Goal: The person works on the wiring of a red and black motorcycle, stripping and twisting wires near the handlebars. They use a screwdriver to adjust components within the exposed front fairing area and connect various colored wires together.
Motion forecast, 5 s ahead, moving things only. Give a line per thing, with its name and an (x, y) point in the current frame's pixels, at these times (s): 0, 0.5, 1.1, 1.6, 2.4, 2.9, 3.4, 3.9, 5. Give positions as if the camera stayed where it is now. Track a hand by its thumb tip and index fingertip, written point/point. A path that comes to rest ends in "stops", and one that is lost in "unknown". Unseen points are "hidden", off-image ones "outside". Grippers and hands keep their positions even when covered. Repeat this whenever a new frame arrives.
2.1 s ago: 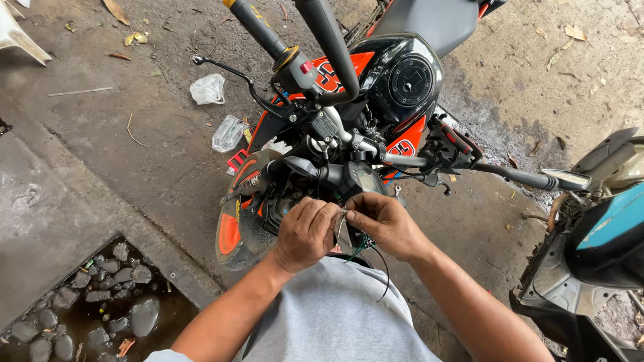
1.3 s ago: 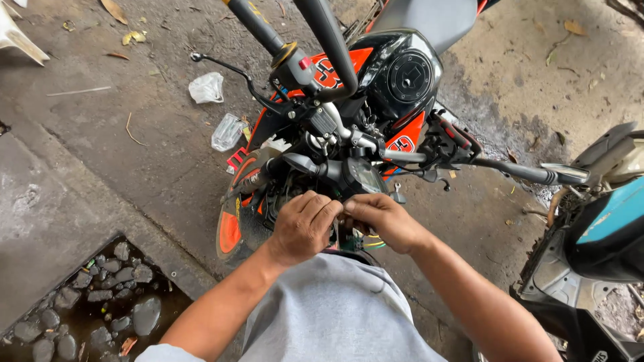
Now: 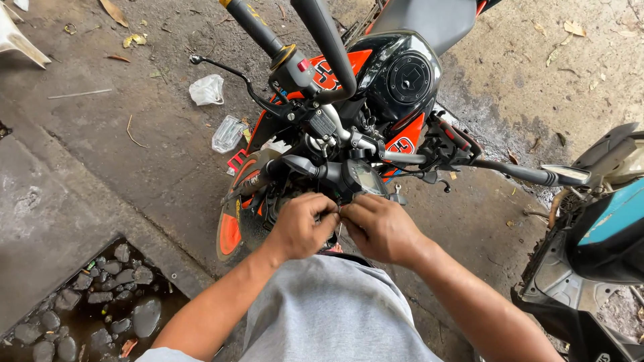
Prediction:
thin black wire: (339, 219) (302, 261) (305, 284) (352, 223) (375, 282) (326, 274) (301, 263) (310, 265) (326, 278)
roll of black electrical tape: hidden hidden hidden hidden hidden hidden (363, 155) (401, 176) (369, 228)
bundle of green and yellow wires with connector: (363, 243) (363, 243) (363, 243) (363, 243) (341, 243) (325, 243) (320, 226) (339, 228) hidden
left hand: (337, 214)/(335, 217) (338, 213)/(338, 209) (334, 221)/(337, 224) (352, 244)/(353, 232) (381, 240)/(382, 237) (322, 209)/(329, 211) (322, 197)/(326, 196) (331, 200)/(333, 199) (355, 217)/(356, 221)
right hand: (344, 222)/(344, 217) (352, 212)/(346, 210) (349, 225)/(352, 223) (380, 217)/(372, 215) (392, 233)/(383, 230) (360, 155)/(365, 148) (353, 157)/(357, 150) (401, 180)/(400, 173) (374, 231)/(363, 224)

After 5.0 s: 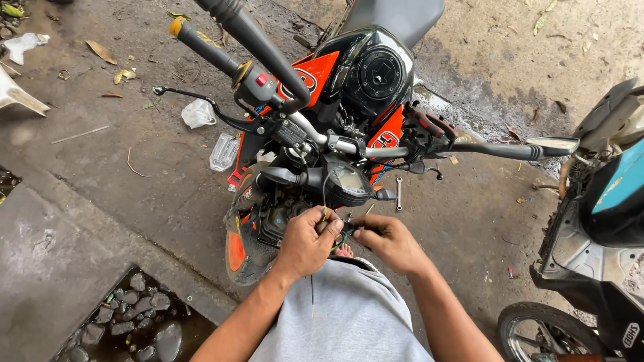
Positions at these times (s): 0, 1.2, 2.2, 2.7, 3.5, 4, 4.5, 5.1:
thin black wire: (312, 284) (303, 283) (329, 225) (340, 220) (317, 223) (334, 218) (326, 221) (293, 292)
roll of black electrical tape: (350, 228) (347, 219) hidden hidden hidden hidden hidden (328, 231)
left hand: (334, 219)/(336, 223) (328, 220)/(339, 213) (332, 229)/(328, 243) (336, 225)/(332, 239) (323, 217)/(328, 225) (334, 221)/(337, 220) (321, 226)/(325, 228) (318, 212)/(320, 219)
right hand: (355, 231)/(344, 225) (340, 220)/(339, 217) (340, 231)/(345, 236) (346, 228)/(354, 239) (341, 226)/(338, 221) (340, 213)/(335, 209) (322, 231)/(331, 234) (311, 269)/(325, 230)

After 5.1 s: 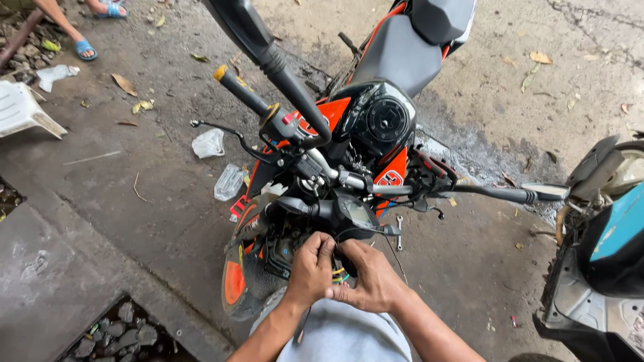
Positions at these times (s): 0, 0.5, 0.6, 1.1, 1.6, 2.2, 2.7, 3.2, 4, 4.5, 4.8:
thin black wire: (305, 320) (303, 311) (309, 310) (323, 267) (312, 310) (331, 242) (329, 247) (321, 256) (288, 313) (283, 312) (273, 315)
roll of black electrical tape: (342, 259) (345, 254) (345, 255) (313, 246) (339, 224) (341, 241) (339, 240) (323, 234) (336, 245) (329, 257) (326, 258)
left hand: (331, 241)/(332, 249) (336, 240)/(338, 243) (332, 244)/(342, 243) (340, 251)/(336, 256) (341, 237)/(333, 243) (321, 235)/(330, 240) (322, 236)/(325, 236) (329, 248)/(330, 244) (328, 248)/(332, 250) (316, 253)/(319, 257) (310, 251)/(313, 252)
right hand: (326, 295)/(338, 259) (347, 262)/(344, 265) (350, 265)/(340, 259) (358, 256)/(351, 234) (354, 231)/(352, 231) (337, 248)/(334, 233) (335, 248)/(333, 247) (347, 234)/(333, 250) (337, 240)/(332, 238) (318, 259)/(321, 232) (312, 256)/(317, 259)

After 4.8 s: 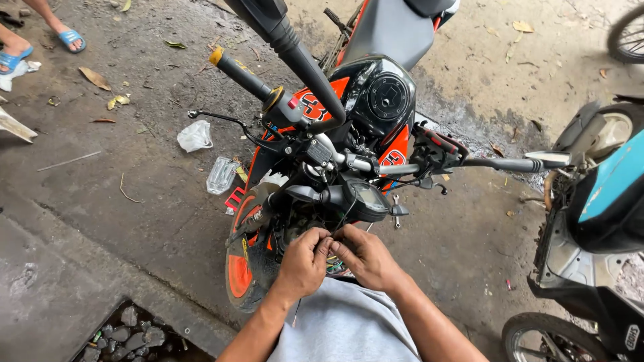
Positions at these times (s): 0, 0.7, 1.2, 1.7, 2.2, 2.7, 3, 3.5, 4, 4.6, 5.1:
thin black wire: (298, 307) (328, 241) (302, 309) (319, 315) (349, 292) (350, 257) (355, 264) (368, 302) (384, 310) (367, 307) (346, 268)
roll of black electrical tape: (347, 246) (338, 249) (349, 262) (361, 278) (414, 218) (498, 125) (451, 104) (422, 117) hidden hidden hidden
bundle of green and yellow wires with connector: (335, 265) (335, 265) (335, 265) (335, 265) (335, 265) (348, 252) (346, 258) (332, 263) (335, 262) (338, 259) (356, 259)
left hand: (328, 239)/(331, 240) (331, 238)/(333, 242) (331, 233)/(333, 242) (344, 237)/(348, 243) (347, 228)/(361, 230) (356, 252)/(348, 249) (352, 262)/(346, 260) (324, 269)/(320, 266) (321, 263)/(319, 260) (324, 260)/(325, 253) (336, 255)/(344, 253)
right hand: (332, 244)/(336, 247) (318, 276)/(336, 254) (316, 310)/(335, 247) (338, 299)/(358, 272) (413, 233)/(409, 198) (490, 132)/(503, 118) (444, 114)/(451, 104) (418, 120)/(417, 115) (423, 112)/(421, 103) (431, 103)/(430, 94) (368, 313)/(349, 262)

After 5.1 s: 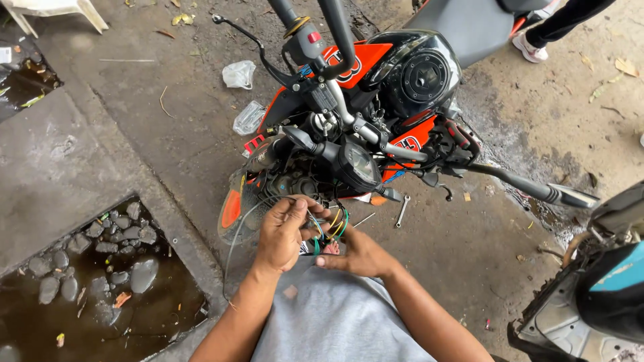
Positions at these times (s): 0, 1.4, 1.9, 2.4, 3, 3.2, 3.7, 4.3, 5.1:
thin black wire: (307, 216) (270, 241) hidden hidden hidden hidden hidden hidden hidden
roll of black electrical tape: hidden hidden hidden hidden hidden hidden hidden (482, 93) (298, 218)
bundle of green and yellow wires with connector: (332, 226) (299, 193) (293, 195) (276, 203) (288, 208) (293, 203) (299, 204) (298, 208) (283, 192)
left hand: (302, 201)/(311, 202) (296, 196)/(302, 193) (281, 210)/(304, 191) (279, 197)/(293, 206) (293, 207)/(301, 214) (299, 205)/(296, 217) (307, 215)/(305, 219) (301, 211)/(305, 221) (281, 196)/(285, 192)
right hand: (310, 263)/(315, 216) (276, 217)/(290, 195) (288, 196)/(292, 194) (288, 200)/(291, 202) (289, 200)/(297, 202) (311, 195)/(316, 192) (446, 114)/(456, 105) (498, 82)/(488, 82) (300, 217)/(304, 204)

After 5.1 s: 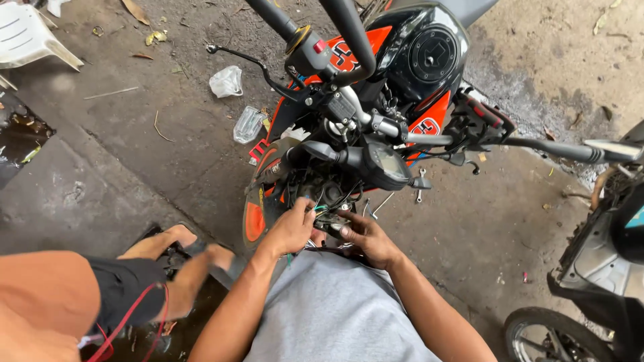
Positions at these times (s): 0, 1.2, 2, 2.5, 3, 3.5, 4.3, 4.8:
roll of black electrical tape: (336, 230) (333, 224) (334, 223) (341, 216) (308, 184) (348, 202) (349, 203) (324, 184)
bundle of green and yellow wires with connector: (318, 210) (317, 222) (317, 219) (327, 219) (310, 229) (331, 243) (345, 226) (329, 227)
left hand: (317, 215)/(318, 208) (315, 217)/(326, 215) (324, 219)/(321, 218) (335, 223)/(339, 202) (312, 193)/(320, 200) (339, 206)/(343, 218) (344, 211)/(340, 204) (325, 199)/(329, 204)
right hand: (339, 230)/(337, 214) (342, 221)/(336, 225) (333, 226)/(336, 223) (345, 201)/(348, 214) (326, 193)/(325, 190) (340, 213)/(347, 204) (355, 173)/(357, 204) (337, 199)/(333, 181)

